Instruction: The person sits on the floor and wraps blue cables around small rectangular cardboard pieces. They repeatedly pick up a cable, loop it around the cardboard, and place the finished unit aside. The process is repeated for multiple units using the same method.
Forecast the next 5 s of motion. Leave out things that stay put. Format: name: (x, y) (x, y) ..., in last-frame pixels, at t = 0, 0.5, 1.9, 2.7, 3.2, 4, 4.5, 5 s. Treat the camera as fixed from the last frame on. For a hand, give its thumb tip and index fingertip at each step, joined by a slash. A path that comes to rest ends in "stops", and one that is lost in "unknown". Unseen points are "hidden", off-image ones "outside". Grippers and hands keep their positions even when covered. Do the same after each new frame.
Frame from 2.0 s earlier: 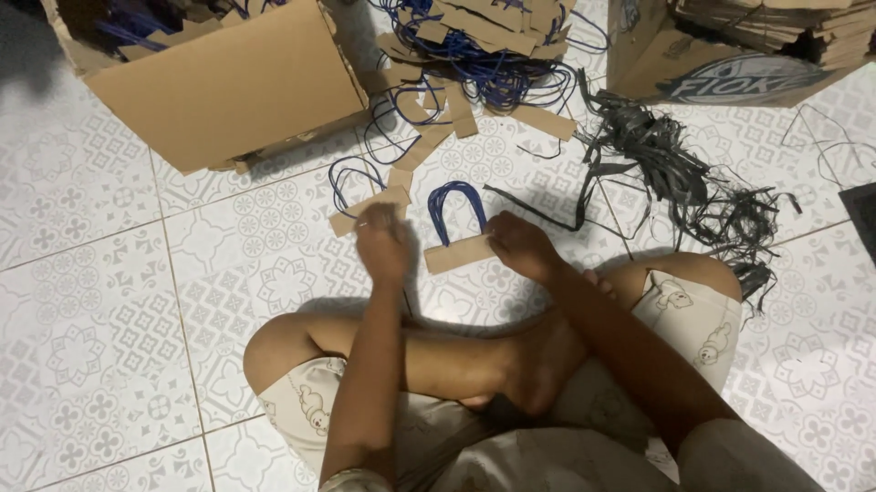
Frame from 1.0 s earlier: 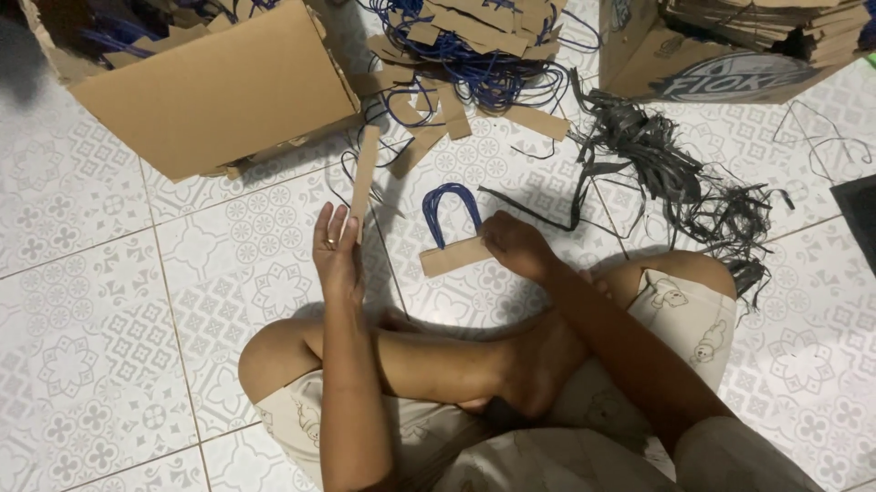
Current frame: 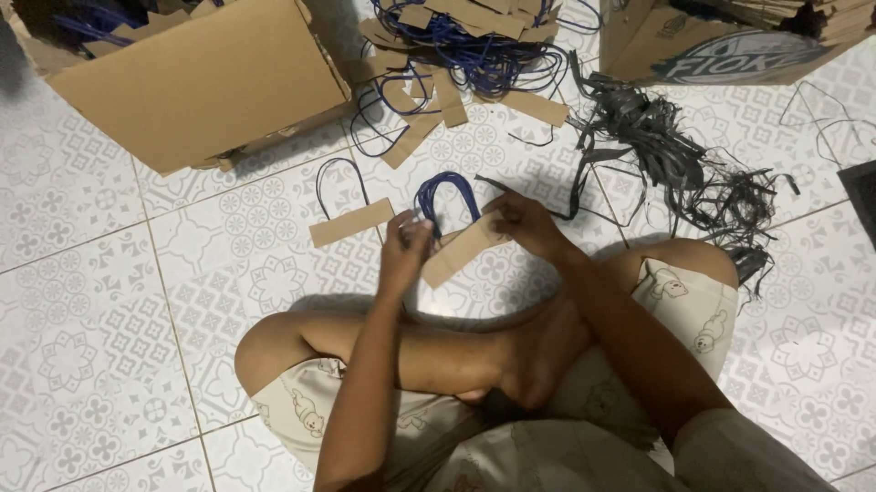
stack of blue cord handles on cardboard strips: (449, 243) (449, 243) (465, 241) (468, 245) (462, 248) (460, 246) (452, 248) (444, 248)
left hand: (432, 221)/(410, 214) (402, 214)/(410, 195) (451, 283)/(426, 227) (435, 265)/(424, 239) (484, 286)/(462, 248) (442, 256)/(448, 230) (490, 284)/(478, 236) (494, 287)/(482, 240)
right hand: (491, 226)/(487, 210) (493, 240)/(482, 229) (494, 233)/(493, 215) (496, 253)/(488, 226) (497, 256)/(489, 229) (495, 255)/(485, 227) (488, 264)/(484, 227) (461, 217)/(465, 187)

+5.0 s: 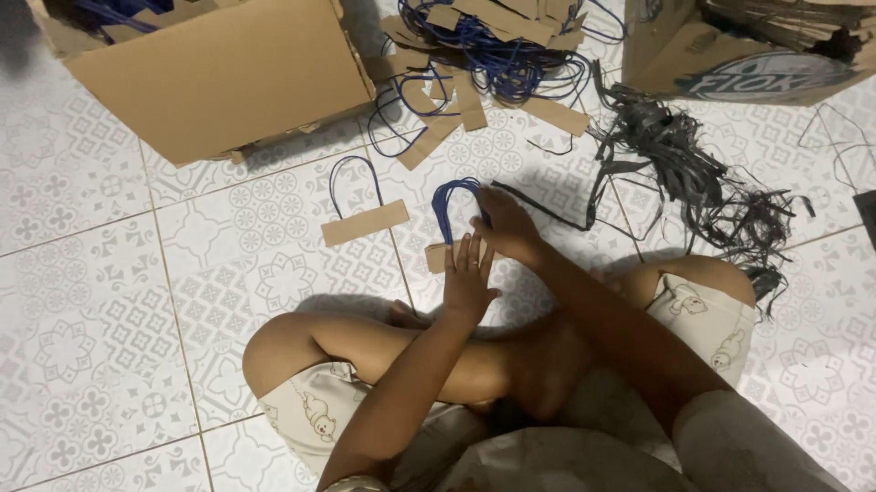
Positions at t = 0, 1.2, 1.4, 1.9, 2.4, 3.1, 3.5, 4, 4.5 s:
left hand: (501, 291)/(491, 244) (474, 266)/(494, 244) (472, 265)/(491, 244) (475, 258)/(490, 238) (449, 262)/(453, 222) (447, 259)/(456, 237) (446, 262)/(459, 228) (447, 259)/(458, 235) (369, 233)/(369, 208)
right hand: (472, 221)/(477, 190) (462, 195)/(478, 168) (472, 212)/(489, 201) (472, 214)/(492, 216) (509, 266)/(501, 229) (514, 259)/(504, 233) (511, 259)/(502, 233) (514, 256)/(502, 232) (525, 242)/(513, 204)

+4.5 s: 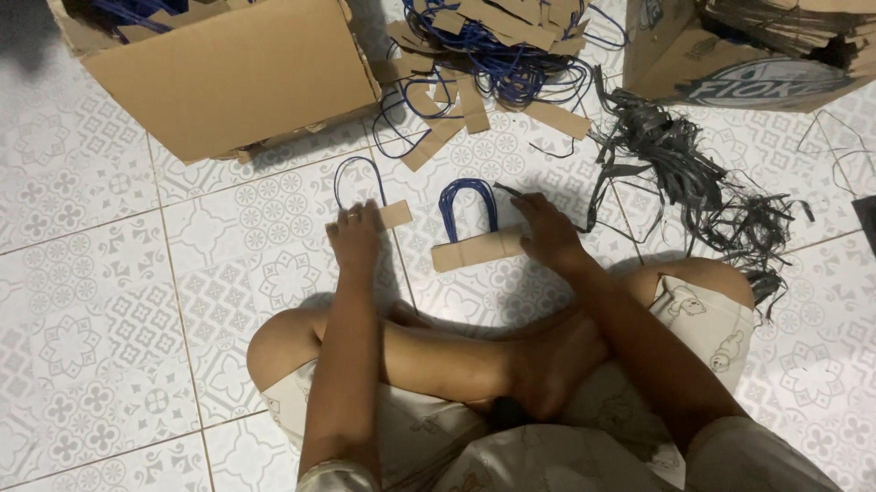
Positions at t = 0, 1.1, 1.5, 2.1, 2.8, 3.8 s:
cardboard strip with blue cord loop: (370, 220) (484, 244) (478, 241) hidden hidden hidden
cardboard strip with blue cord loop: (472, 104) (472, 104) (472, 104) (468, 99) (477, 218) (477, 242)
left hand: (371, 230)/(371, 205) (479, 261)/(480, 231) (461, 184)/(449, 171) (428, 137)/(421, 121) (452, 226)/(447, 222) (453, 269)/(433, 240)
right hand: (525, 240)/(513, 202) (512, 254)/(503, 235) (488, 193)/(496, 190) (479, 129)/(479, 124) (514, 220)/(518, 181) (510, 251)/(501, 221)

